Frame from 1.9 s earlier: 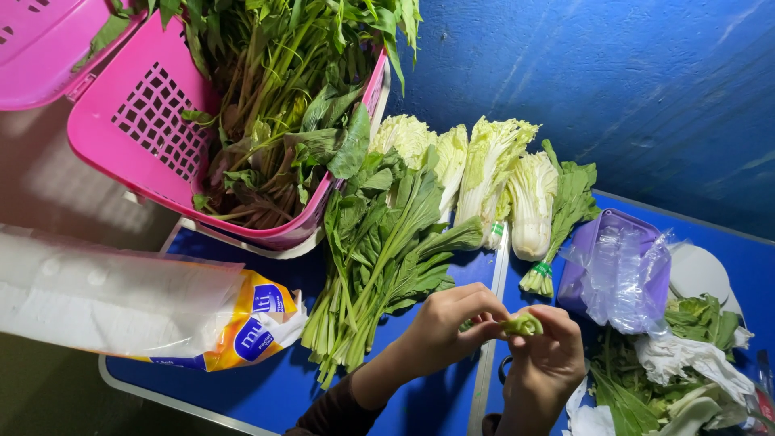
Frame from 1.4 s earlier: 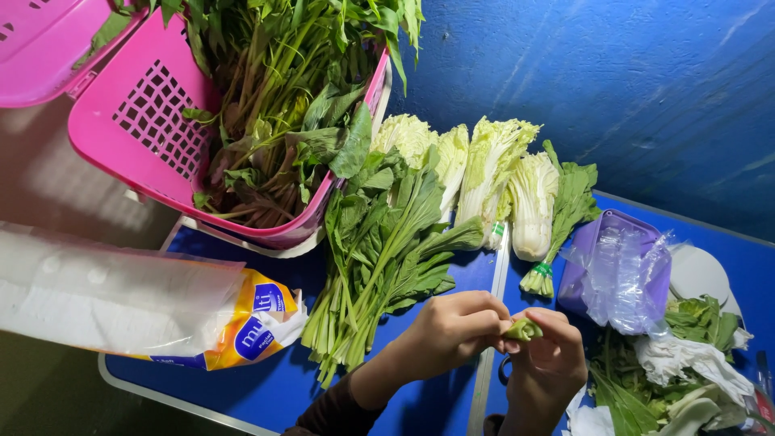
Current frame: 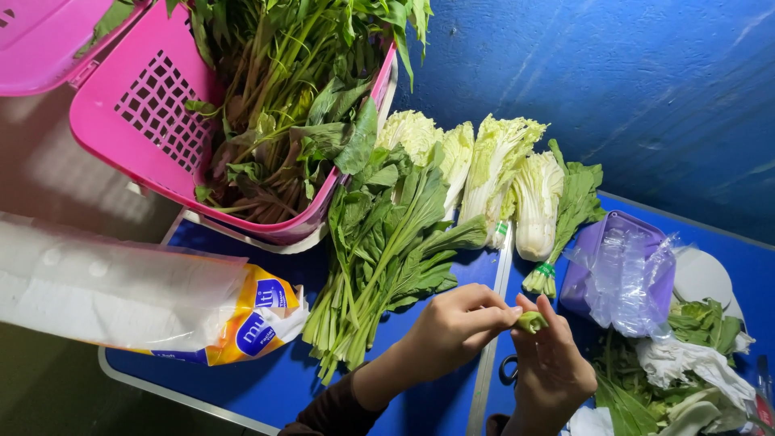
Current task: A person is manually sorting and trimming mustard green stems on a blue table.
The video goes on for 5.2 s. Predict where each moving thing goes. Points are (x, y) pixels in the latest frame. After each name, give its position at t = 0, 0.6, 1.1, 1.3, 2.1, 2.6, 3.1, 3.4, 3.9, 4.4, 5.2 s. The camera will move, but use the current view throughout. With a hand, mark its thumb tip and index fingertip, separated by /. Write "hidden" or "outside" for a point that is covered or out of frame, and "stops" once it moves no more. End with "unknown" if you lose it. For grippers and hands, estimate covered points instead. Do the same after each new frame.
bunch of mustard green stems: (526, 322) (496, 324) (495, 329) (497, 330) (492, 333) (495, 336) (482, 341) (476, 336) (515, 341) (501, 342) (529, 331)
single mustard green stem: hidden hidden hidden hidden (439, 246) (503, 304) (486, 321) (481, 310) hidden hidden hidden
left hand: (511, 320)/(518, 317) (448, 265)/(440, 248) (392, 264)/(371, 268) (390, 266)/(379, 268) (422, 272)/(451, 250) (497, 306)/(493, 303) (480, 318)/(499, 288) (481, 305)/(491, 296) (515, 340)/(526, 329) (512, 350)/(524, 308) (510, 328)/(537, 306)
right hand: (511, 330)/(541, 300) (534, 326)/(548, 309) (529, 330)/(549, 311) (531, 331)/(548, 311) (515, 335)/(533, 309) (517, 336)/(535, 314) (478, 344)/(488, 324) (478, 340)/(489, 320) (520, 345)/(541, 322) (509, 348)/(528, 333) (531, 325)/(545, 314)

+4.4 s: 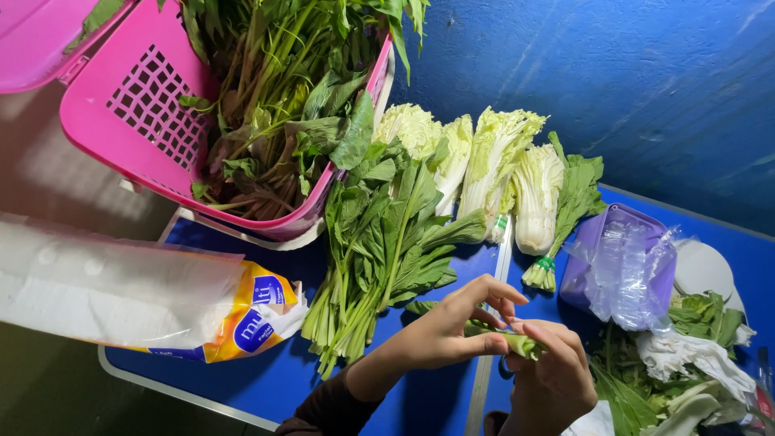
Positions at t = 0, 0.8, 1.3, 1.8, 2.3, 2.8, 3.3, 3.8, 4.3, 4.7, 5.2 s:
bunch of mustard green stems: (499, 337) (528, 325) (529, 318) (535, 322) (528, 311) (523, 316) (530, 320) (531, 329) (537, 336) (534, 335) (536, 344)
left hand: (509, 345)/(522, 303) (508, 323)/(535, 300) (528, 336)/(522, 327) (536, 334)/(535, 323) (546, 338)/(548, 321) (544, 344)/(550, 321) (546, 344)/(559, 317) (553, 346)/(571, 316) (524, 340)/(564, 318) (527, 339)/(547, 337) (524, 345)/(550, 344)
right hand: (507, 343)/(526, 328) (529, 320)/(544, 308) (543, 317)/(554, 306) (553, 320)/(561, 304) (538, 328)/(548, 323) (547, 342)/(550, 337) (544, 350)/(546, 344) (554, 351)/(555, 347) (556, 347)/(557, 344) (555, 344)/(557, 341) (561, 350)/(562, 344)

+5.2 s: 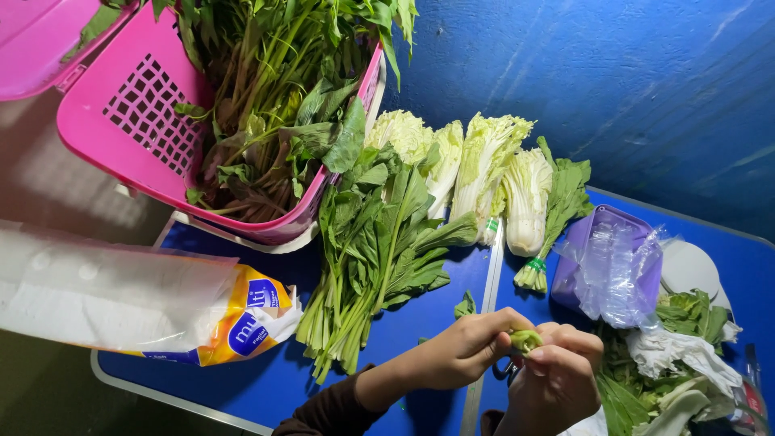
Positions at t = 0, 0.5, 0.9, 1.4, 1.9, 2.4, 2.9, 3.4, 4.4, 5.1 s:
bunch of mustard green stems: (521, 339) (525, 343) (511, 323) (514, 323) (514, 322) (522, 325) (516, 331) (522, 333) (504, 313) (518, 323)
left hand: (509, 339)/(535, 340) (514, 348)/(540, 338) (501, 337)/(521, 313) (509, 335)/(518, 275) (505, 331)/(529, 296) (518, 334)/(532, 301) (518, 341)/(530, 322) (513, 341)/(528, 326) (509, 323)/(516, 313) (514, 331)/(521, 323)
right hand: (544, 344)/(546, 339) (543, 343)/(543, 335) (535, 334)/(536, 325) (536, 333)/(535, 323) (543, 334)/(542, 322) (546, 335)/(542, 321) (545, 326)/(540, 312) (539, 328)/(535, 311) (555, 327)/(546, 307) (548, 322)/(539, 301)

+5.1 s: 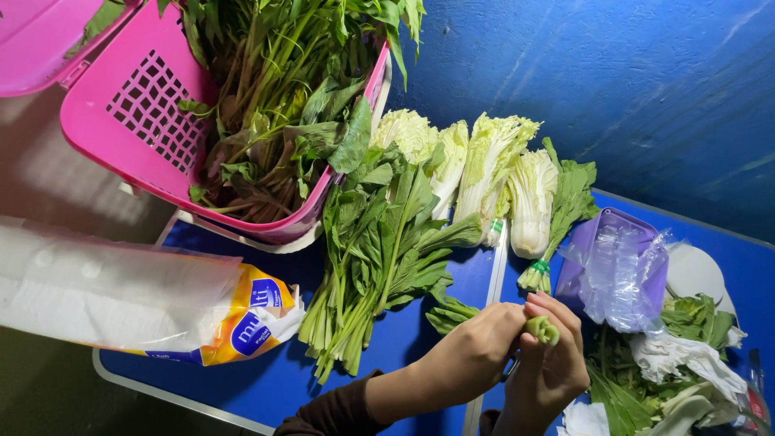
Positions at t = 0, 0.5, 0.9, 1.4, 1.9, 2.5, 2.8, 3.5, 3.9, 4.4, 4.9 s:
bunch of mustard green stems: (528, 327) (528, 327) (518, 336) (523, 343) (528, 360) (523, 333) (527, 331) (537, 338) (539, 339) (539, 338) (525, 314)
single mustard green stem: hidden (396, 240) (396, 240) (406, 240) (465, 326) hidden hidden hidden hidden hidden hidden
left hand: (524, 335)/(531, 327) (498, 326)/(519, 302) (387, 306)/(393, 301) (401, 304)/(405, 312) (465, 333)/(495, 286) (516, 330)/(529, 320) (521, 333)/(528, 318) (524, 336)/(526, 336) (529, 340)/(526, 339) (532, 335)/(531, 340) (522, 319)/(516, 321)
right hand: (559, 327)/(548, 305) (572, 338)/(556, 315) (583, 346)/(567, 321) (589, 352)/(574, 324) (576, 349)/(568, 328) (526, 334)/(521, 313) (529, 334)/(527, 316) (527, 329)/(530, 322) (525, 329)/(532, 327) (523, 334)/(534, 326) (517, 329)/(542, 301)

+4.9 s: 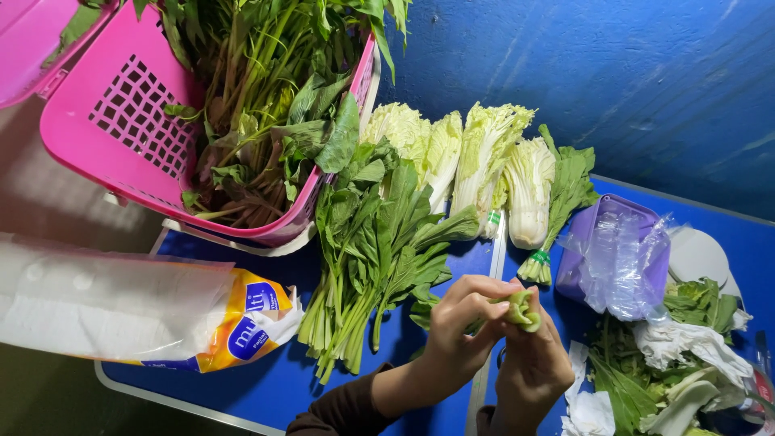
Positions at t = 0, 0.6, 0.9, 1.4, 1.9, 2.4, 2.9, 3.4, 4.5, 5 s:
bunch of mustard green stems: (516, 310) (513, 309) (509, 305) (503, 305) (509, 310) (510, 313) (508, 319) (508, 319) (485, 313) (493, 315)
left hand: (511, 316)/(506, 318) (509, 314)/(512, 293) (495, 318)/(523, 289) (493, 311)/(514, 292) (509, 321)/(514, 294) (504, 317)/(522, 298) (504, 327)/(516, 304) (500, 325)/(516, 311) (325, 301)/(340, 296) (323, 293)/(343, 292)
right hand: (510, 324)/(535, 296) (517, 322)/(539, 299) (513, 319)/(539, 294) (500, 318)/(521, 288) (513, 321)/(532, 288) (516, 329)/(530, 291) (519, 328)/(527, 286) (495, 321)/(525, 287) (499, 335)/(515, 318) (509, 337)/(525, 321)

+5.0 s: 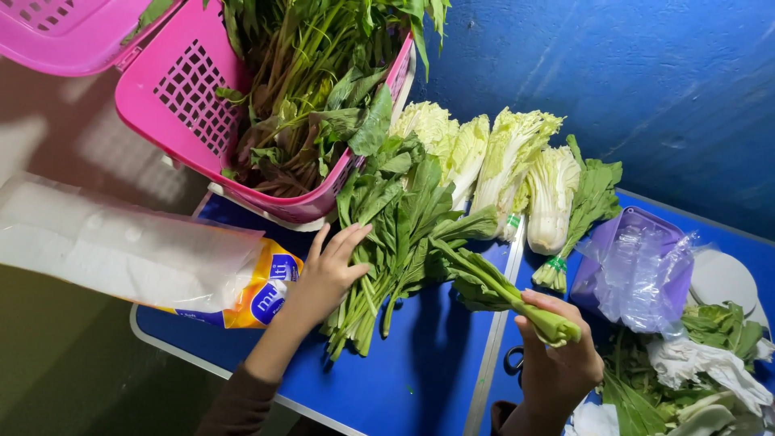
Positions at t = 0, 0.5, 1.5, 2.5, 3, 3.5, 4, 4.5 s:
bunch of mustard green stems: (506, 294) (530, 314) (525, 309) (516, 302) (502, 310) (497, 306) (504, 306) (507, 309)
left hand: (344, 269)/(364, 269) (503, 318)/(519, 269) (507, 305)/(525, 286) (502, 291)/(504, 290) (495, 319)/(487, 294) (450, 251)/(449, 243) (413, 291)/(414, 292) (468, 288)/(459, 288)
right hand: (519, 316)/(536, 303) (524, 321)/(540, 307) (508, 313)/(528, 298) (498, 302)/(511, 280) (489, 310)/(495, 296) (518, 311)/(520, 298) (526, 312)/(529, 299) (524, 315)/(529, 298)

